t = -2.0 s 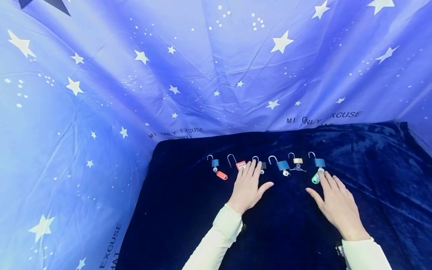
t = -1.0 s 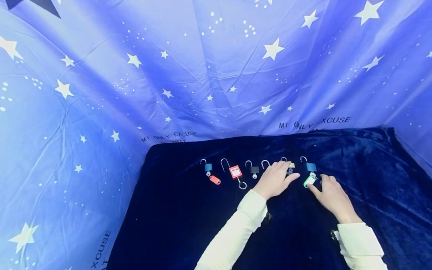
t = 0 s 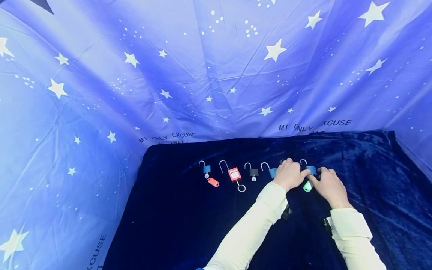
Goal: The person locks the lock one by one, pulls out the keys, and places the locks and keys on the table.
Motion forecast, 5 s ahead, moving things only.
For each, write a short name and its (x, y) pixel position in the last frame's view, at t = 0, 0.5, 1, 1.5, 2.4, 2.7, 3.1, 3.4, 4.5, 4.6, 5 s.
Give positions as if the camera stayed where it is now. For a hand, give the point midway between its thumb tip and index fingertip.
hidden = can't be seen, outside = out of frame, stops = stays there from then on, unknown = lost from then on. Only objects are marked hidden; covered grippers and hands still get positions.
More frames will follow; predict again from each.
small blue padlock: (311, 170) (311, 170) (310, 170) (309, 170) (303, 172) (301, 173) (299, 173) (299, 175) (294, 176) stops
key with green tag: (308, 185) (308, 185) (309, 186) (307, 186) (299, 185) (297, 188) (296, 189) (297, 191) (294, 197) stops
left hand: (311, 171) (312, 171) (313, 172) (315, 171) (306, 168) (298, 163) (296, 161) (300, 163) stops
right hand: (321, 173) (320, 172) (319, 175) (317, 175) (310, 174) (309, 175) (306, 176) (306, 177) (301, 182) (300, 184) (298, 187)

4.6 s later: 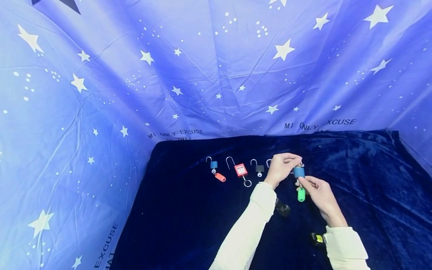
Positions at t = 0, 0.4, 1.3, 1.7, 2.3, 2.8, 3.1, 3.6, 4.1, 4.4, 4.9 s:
small blue padlock: (299, 171) (299, 171) (303, 169) (302, 168) (308, 167) (316, 167) (318, 163) (317, 160) (320, 166) stops
key with green tag: (301, 193) (301, 193) (298, 191) (300, 190) (306, 190) (318, 182) (323, 184) (325, 190) (325, 192) stops
left hand: (308, 159) (308, 159) (310, 161) (310, 160) (314, 161) (323, 161) (323, 156) (322, 155) (326, 161) stops
right hand: (305, 179) (303, 182) (303, 177) (304, 177) (310, 176) (323, 179) (328, 183) (330, 189) (332, 193) (335, 195) (339, 198)

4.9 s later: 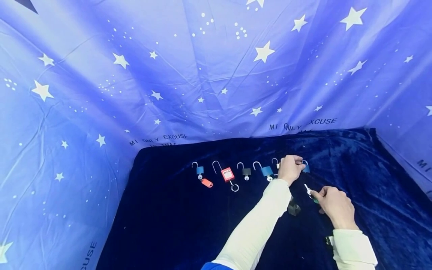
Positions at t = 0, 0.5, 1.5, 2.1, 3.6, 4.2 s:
left hand: (310, 162) (300, 159) (285, 164) (288, 167) (279, 160) (283, 164)
right hand: (324, 197) (325, 191) (296, 169) (292, 169) (290, 172) (293, 173)

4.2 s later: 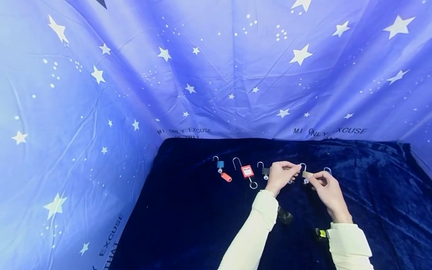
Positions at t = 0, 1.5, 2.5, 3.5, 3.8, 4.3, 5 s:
small brass padlock: (306, 173) (306, 174) (306, 173) (305, 172) (310, 168) (311, 169) (309, 165)
left hand: (307, 167) (318, 166) (318, 165) (317, 167) (317, 169) (315, 171) (316, 167)

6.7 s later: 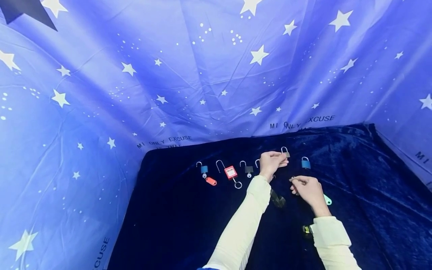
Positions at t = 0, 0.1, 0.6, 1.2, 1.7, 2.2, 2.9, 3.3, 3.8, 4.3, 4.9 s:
bunch of silver keys: (292, 179) (292, 181) (293, 184) (293, 185) (293, 185) (299, 192) stops
left hand: (292, 155) (292, 156) (292, 158) (290, 160) (283, 159) (272, 157) (269, 167) (269, 168) (269, 168) (271, 169) (269, 165)
right hand: (299, 180) (298, 182) (302, 191) (303, 191) (304, 193) (305, 179) (283, 169) (278, 169) (276, 169) (276, 170) (274, 166)

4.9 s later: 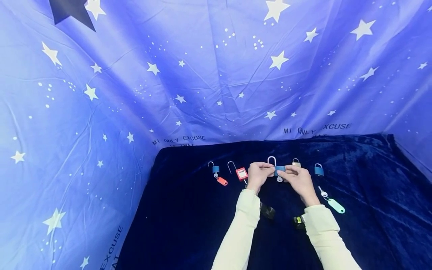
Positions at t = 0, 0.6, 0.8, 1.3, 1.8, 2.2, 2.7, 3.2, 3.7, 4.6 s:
left hand: (281, 168) (273, 161) (273, 161) (278, 160) (282, 160) (281, 156) (280, 156) (280, 157) (279, 158) (281, 161)
right hand: (286, 170) (287, 168) (288, 168) (286, 169) (280, 173) stops

